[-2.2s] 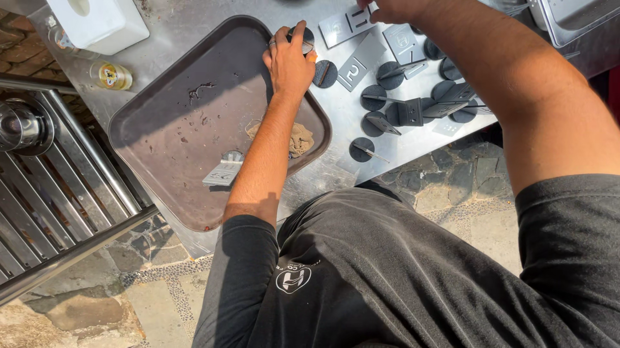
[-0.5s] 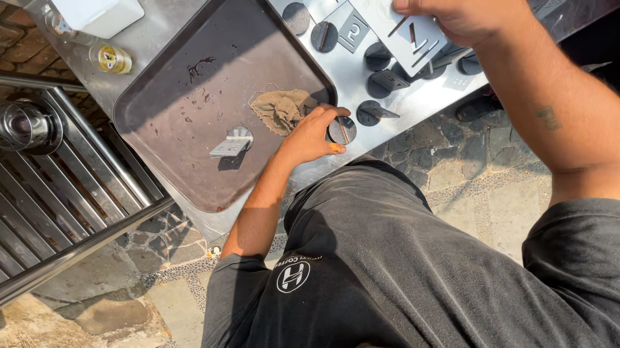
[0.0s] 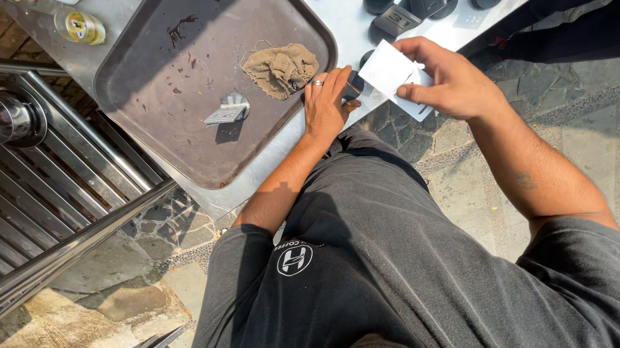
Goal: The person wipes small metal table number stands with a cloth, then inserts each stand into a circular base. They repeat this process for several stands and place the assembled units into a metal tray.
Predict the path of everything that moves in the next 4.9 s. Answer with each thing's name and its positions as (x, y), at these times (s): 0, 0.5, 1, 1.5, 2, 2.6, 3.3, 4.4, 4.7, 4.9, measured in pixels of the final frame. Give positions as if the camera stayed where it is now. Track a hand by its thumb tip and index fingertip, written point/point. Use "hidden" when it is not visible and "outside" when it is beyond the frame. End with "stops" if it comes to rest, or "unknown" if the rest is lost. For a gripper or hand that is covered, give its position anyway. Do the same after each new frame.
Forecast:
metal number plate 7: (397, 79) (368, 95) (383, 86) (368, 86) (368, 87) (364, 91) (354, 76) (346, 71) (344, 80) (343, 83)
round slotted base: (351, 86) (346, 85) (349, 89) (351, 90) (351, 88) (350, 87) (346, 76) (333, 80) (333, 87) (334, 87)
left hand: (362, 104)/(349, 67) (341, 87)/(342, 84) (348, 106)/(339, 77) (360, 106)/(348, 72) (353, 101)/(349, 72) (355, 103)/(349, 73) (351, 88)/(343, 57) (341, 87)/(334, 58) (336, 94)/(335, 64) (337, 96)/(336, 69)
right hand: (400, 83)/(393, 49) (368, 113)/(378, 74) (380, 91)/(381, 88) (362, 94)/(365, 86) (362, 92)/(366, 86) (358, 92)/(357, 81) (350, 80)/(350, 70) (344, 86)/(346, 79) (343, 97)/(346, 85) (344, 100)/(344, 94)

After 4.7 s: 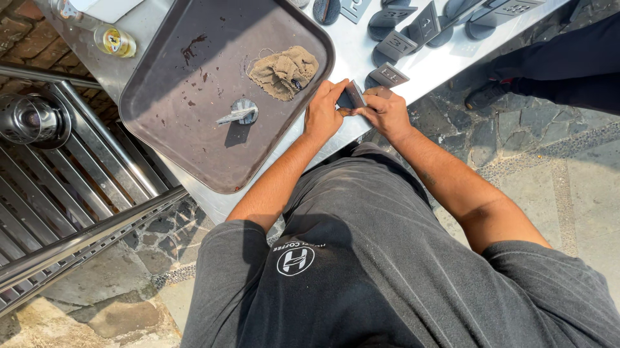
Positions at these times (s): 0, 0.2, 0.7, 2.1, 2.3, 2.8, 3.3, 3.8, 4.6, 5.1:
metal number plate 5: (355, 9) (355, 9) (355, 9) outside (415, 15) (481, 63) (506, 81) (390, 121) (342, 114) (340, 122)
round slotted base: (326, 10) (326, 10) (326, 10) hidden (326, 13) outside (341, 71) (334, 125) stops
left hand: (348, 108)/(347, 79) (348, 111)/(348, 84) (337, 101)/(341, 76) (355, 9)/outside (344, 12)/outside (342, 7)/outside (337, 99)/(345, 53) (341, 141)/(332, 106) (343, 133)/(327, 107) (343, 133)/(330, 110)
right hand: (354, 111)/(357, 99) (355, 113)/(356, 107) (352, 118)/(358, 99) (400, 19)/(395, 12) (412, 31)/(408, 35) (480, 82)/(478, 66) (502, 98)/(517, 84) (392, 122)/(395, 111) (340, 125)/(341, 118) (337, 126)/(333, 119)

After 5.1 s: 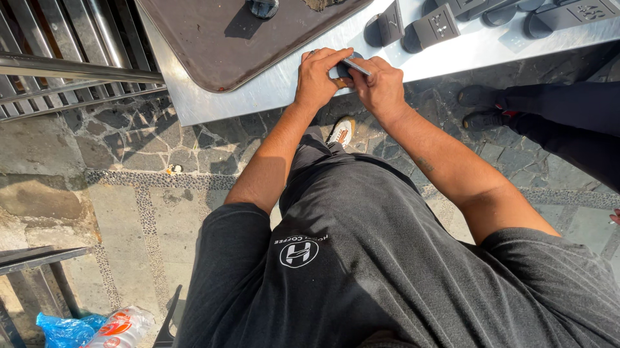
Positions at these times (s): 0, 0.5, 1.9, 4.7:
metal number plate 5: (356, 67) (356, 60) (356, 54) (360, 61)
brown cloth: (325, 4) (325, 4) (325, 4) outside
metal number stand: (263, 7) (263, 7) (263, 7) outside
left hand: (353, 83)/(351, 49) (352, 87)/(350, 49) (356, 77)/(351, 38) outside
right hand: (352, 70)/(352, 59) (352, 71)/(356, 61) (355, 66)/(359, 62) outside

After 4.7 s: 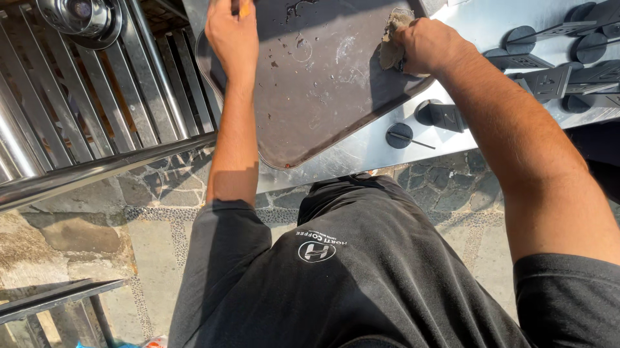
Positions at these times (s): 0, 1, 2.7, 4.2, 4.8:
metal number plate 7: (447, 117) (447, 117) (447, 117) (380, 141) (319, 130)
round slotted base: (428, 113) (428, 113) (428, 113) (367, 141) (314, 131)
metal number plate 5: (412, 141) (412, 141) (412, 141) (284, 146) (285, 148)
round slotted base: (399, 135) (399, 135) (399, 135) (289, 143) (288, 146)
brown cloth: (395, 41) (300, 10) hidden hidden hidden
brown serving tray: (315, 63) (323, 61) (325, 74) (331, 110) (331, 110)
left hand: (235, 17)/(224, 11) (237, 100)/(211, 84) (370, 152)/(374, 130) (281, 151)/(281, 142) (277, 158)/(269, 145)
right hand: (407, 66)/(399, 35) (301, 24)/outside (536, 102)/(534, 86) (367, 153)/(375, 129) (330, 143)/(307, 111)

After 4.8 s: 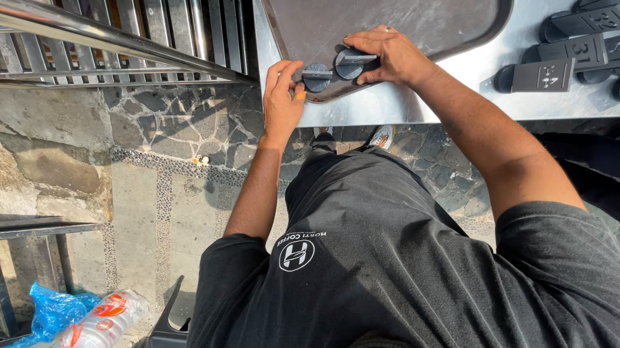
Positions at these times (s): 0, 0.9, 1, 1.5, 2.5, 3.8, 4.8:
metal number plate 7: (357, 59) (390, 45) (390, 44) (388, 42) (392, 43) (357, 58) (357, 58)
round slotted base: (349, 65) (375, 56) (375, 55) (374, 56) (378, 50) (351, 64) (351, 64)
number stand 44: (535, 76) (535, 76) (535, 76) (535, 76) (535, 76) (535, 76) (551, 81)
left hand: (303, 85)/(300, 66) (387, 67)/(370, 33) (386, 67)/(370, 33) (384, 66)/(369, 36) (383, 67)/(375, 21) (324, 111)/(296, 91) (453, 137)/(457, 128)
right hand: (361, 84)/(346, 40) (388, 58)/(391, 47) (387, 57)/(389, 46) (382, 52)/(387, 45) (387, 71)/(381, 45) (388, 67)/(384, 43) (521, 90)/(525, 86)

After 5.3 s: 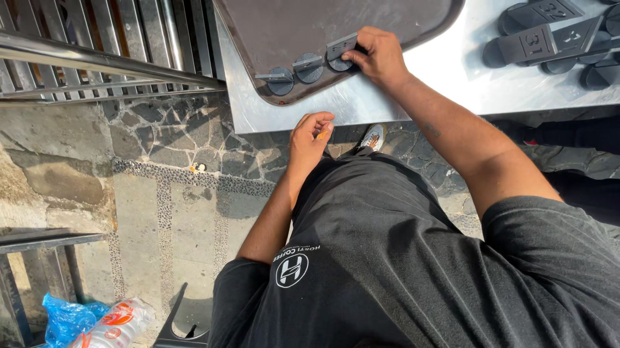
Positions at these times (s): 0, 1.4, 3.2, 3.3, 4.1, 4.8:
number stand 31: (521, 46) (379, 33) (377, 28) stops
number stand 32: (538, 15) (538, 15) (266, 40) (266, 39) (272, 41) (271, 47)
dark metal number stand: (573, 39) (573, 39) hidden outside (309, 23) (301, 34)
left hand: (330, 125)/(330, 116) (381, 121)/(385, 112) (262, 45)/(261, 33) (265, 47)/(262, 34) (274, 54)/(269, 39) (211, 56)/(196, 41)
right hand: (341, 55)/(345, 44) (401, 42)/(412, 25) unknown

